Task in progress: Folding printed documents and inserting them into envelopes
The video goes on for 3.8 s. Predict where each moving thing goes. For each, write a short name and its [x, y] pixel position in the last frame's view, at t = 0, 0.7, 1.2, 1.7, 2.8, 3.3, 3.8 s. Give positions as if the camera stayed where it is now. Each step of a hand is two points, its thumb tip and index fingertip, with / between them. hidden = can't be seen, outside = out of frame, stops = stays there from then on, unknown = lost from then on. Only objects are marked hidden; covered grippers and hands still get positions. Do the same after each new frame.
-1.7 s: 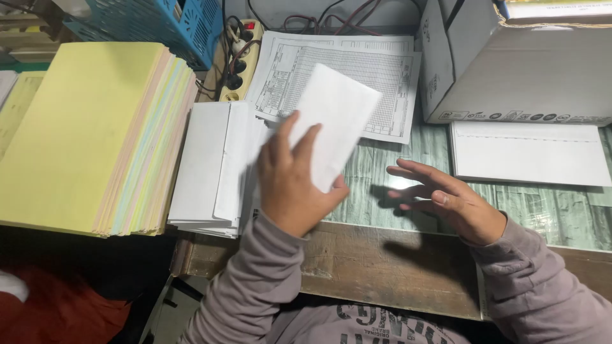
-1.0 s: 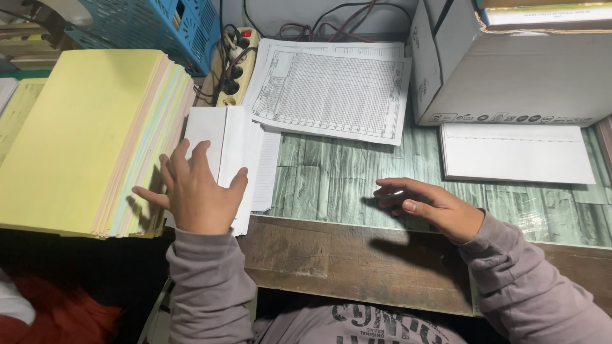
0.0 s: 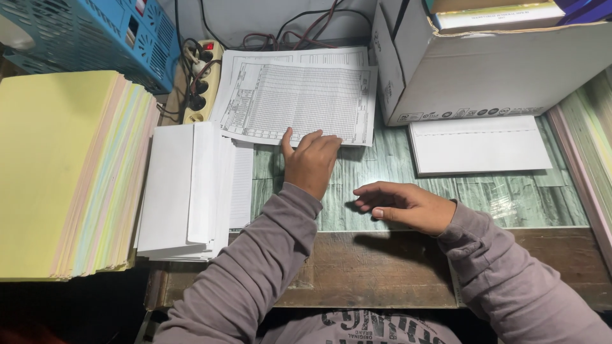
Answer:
printed form sheet: [297, 104] [319, 107] [396, 125] [348, 143] [353, 207] stops
left hand: [335, 148]/[339, 142] [323, 142]/[328, 141] [299, 154]/[321, 136] [233, 134]/[248, 112] [324, 202]/[344, 182] [327, 204]/[343, 181] [364, 232]/[352, 170]
right hand: [373, 213]/[354, 194] [374, 209]/[356, 189] [391, 184]/[389, 148] [397, 162]/[405, 144] [422, 168]/[415, 153] [378, 218]/[372, 186] [376, 210]/[374, 175]

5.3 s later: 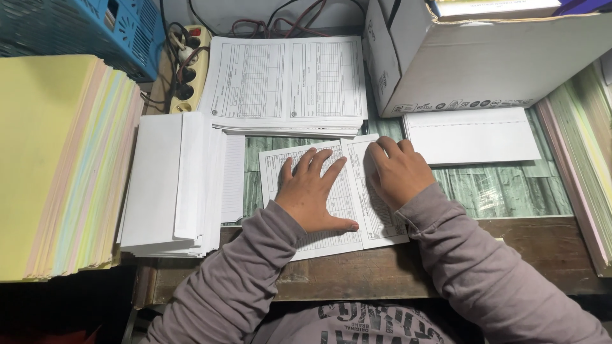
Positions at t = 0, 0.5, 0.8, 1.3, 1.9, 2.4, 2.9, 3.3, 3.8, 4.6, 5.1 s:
printed form sheet: [342, 198] [339, 204] [337, 204] [337, 193] [359, 155] [354, 172] [356, 192] [365, 206] [354, 206] [346, 207] [347, 206]
left hand: [358, 228]/[343, 161] [351, 240]/[342, 160] [348, 241]/[341, 160] [351, 228]/[337, 141] [328, 189]/[290, 158] [270, 243]/[284, 190] [355, 214]/[358, 164] [339, 218]/[340, 169] [340, 215]/[346, 162] [355, 240]/[341, 161] [361, 263]/[340, 162]
right hand: [377, 172]/[372, 150] [380, 175]/[370, 145] [367, 179]/[363, 140] [368, 178]/[376, 129] [409, 165]/[411, 167] [398, 184]/[395, 175] [411, 208]/[390, 200] [414, 206]/[414, 207] [390, 212]/[382, 168] [385, 243]/[368, 183] [364, 202]/[378, 147]

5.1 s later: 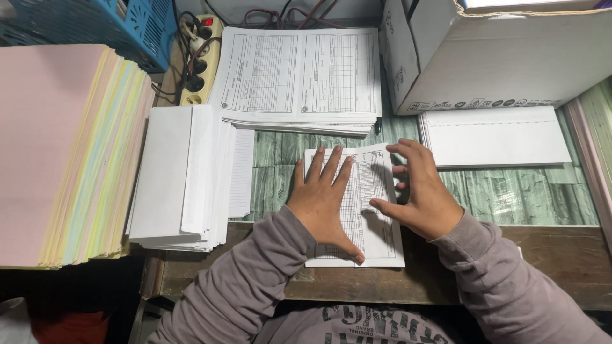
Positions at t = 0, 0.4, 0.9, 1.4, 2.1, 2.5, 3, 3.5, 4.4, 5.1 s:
printed form sheet: [354, 205] [376, 175] [345, 192] [350, 204] [374, 204] [376, 207] [373, 209] [374, 210] [385, 211] [392, 252]
white envelope: [496, 136] [496, 136] [496, 136] [496, 136] [496, 136] [496, 136] [496, 136] [496, 136] [494, 138] [386, 186]
left hand: [366, 264]/[348, 160] [375, 191]/[337, 122] [283, 104]/[314, 131] [341, 187]/[304, 120] [352, 192]/[361, 172] [357, 220]/[360, 170] [358, 264]/[359, 156] [362, 239]/[356, 159] [387, 224]/[387, 177] [388, 220]/[387, 210]
right hand: [372, 202]/[388, 145] [398, 169]/[417, 129] [378, 207]/[388, 205] [367, 216]/[363, 184] [374, 224]/[366, 183] [388, 193]/[376, 153] [373, 210]/[351, 201] [373, 319]/[354, 306] [494, 168]/[481, 146] [400, 204]/[394, 190]

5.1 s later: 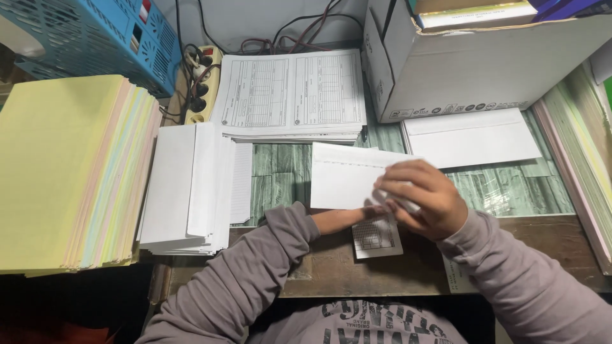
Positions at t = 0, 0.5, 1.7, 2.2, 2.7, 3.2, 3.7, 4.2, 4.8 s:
white envelope: [368, 178] [373, 183] [355, 158] [361, 165] [352, 159] [351, 161] [353, 171] [356, 175] [344, 159]
left hand: [377, 213]/[378, 208] [396, 194]/[388, 199] [353, 177]/[302, 120] [353, 179]/[310, 122] [348, 170]/[308, 121] [345, 172]/[305, 121] [339, 162]/[322, 132] [342, 156]/[335, 141] [344, 175]/[312, 126]
right hand: [386, 198]/[379, 185] [389, 188]/[386, 137] [361, 162]/[369, 146] [365, 172]/[372, 158] [374, 162]/[394, 135] [364, 168]/[361, 174] [344, 213]/[344, 183] [344, 216]/[350, 189] [343, 220]/[336, 200]

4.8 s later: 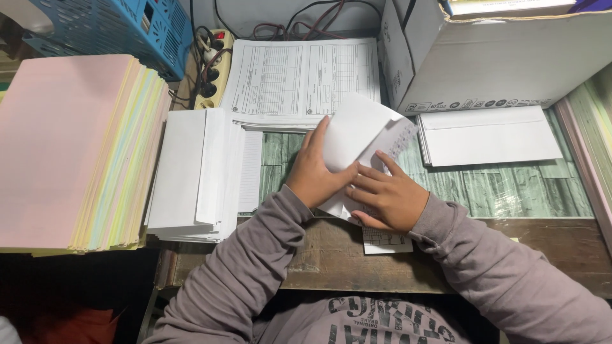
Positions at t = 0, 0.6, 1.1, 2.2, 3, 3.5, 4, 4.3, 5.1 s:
printed form sheet: [387, 240] [379, 197] [388, 215] [408, 141] [401, 138] [396, 143] [391, 144] [393, 144] hidden
white envelope: [359, 151] [324, 130] [324, 129] [337, 133] [343, 130] [352, 128] [357, 133] [365, 136] [370, 147]
left hand: [357, 168]/[326, 116] [330, 139]/[284, 100] [329, 139]/[286, 101] [346, 143]/[298, 103] [354, 152]/[303, 103] [364, 159]/[303, 98] [370, 165]/[312, 98] [373, 171]/[319, 102] [347, 151]/[342, 128]
right hand: [352, 214]/[346, 194] [379, 184]/[358, 185] [389, 203]/[377, 190] [406, 149]/[383, 121] [386, 156]/[388, 144] [385, 159]/[386, 147] [385, 163]/[383, 149] [383, 165]/[381, 151] [393, 154]/[386, 137]

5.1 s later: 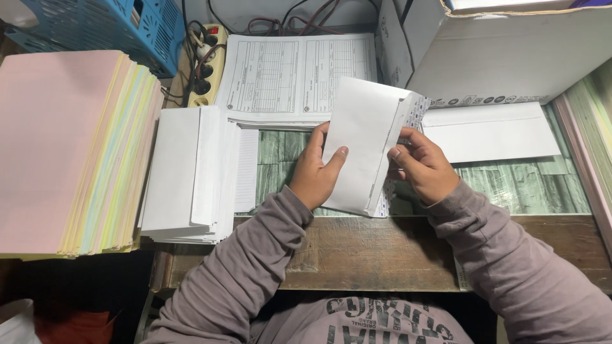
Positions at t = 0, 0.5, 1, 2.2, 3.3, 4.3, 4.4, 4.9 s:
white envelope: [368, 146] [368, 149] [368, 151] [369, 150] [353, 146] [188, 157] [183, 163] [183, 163]
left hand: [345, 150]/[340, 126] [345, 150]/[340, 130] [347, 152]/[343, 132] [360, 153]/[349, 130] [370, 182]/[332, 113] [227, 170]/[191, 149] [238, 159]/[201, 132] [317, 130]/[325, 104]
right hand: [391, 152]/[384, 136] [390, 155]/[385, 132] [387, 155]/[386, 136] [393, 146]/[399, 126] [387, 162]/[365, 146] [375, 171]/[356, 152] [373, 172]/[355, 157] [369, 182]/[353, 166]

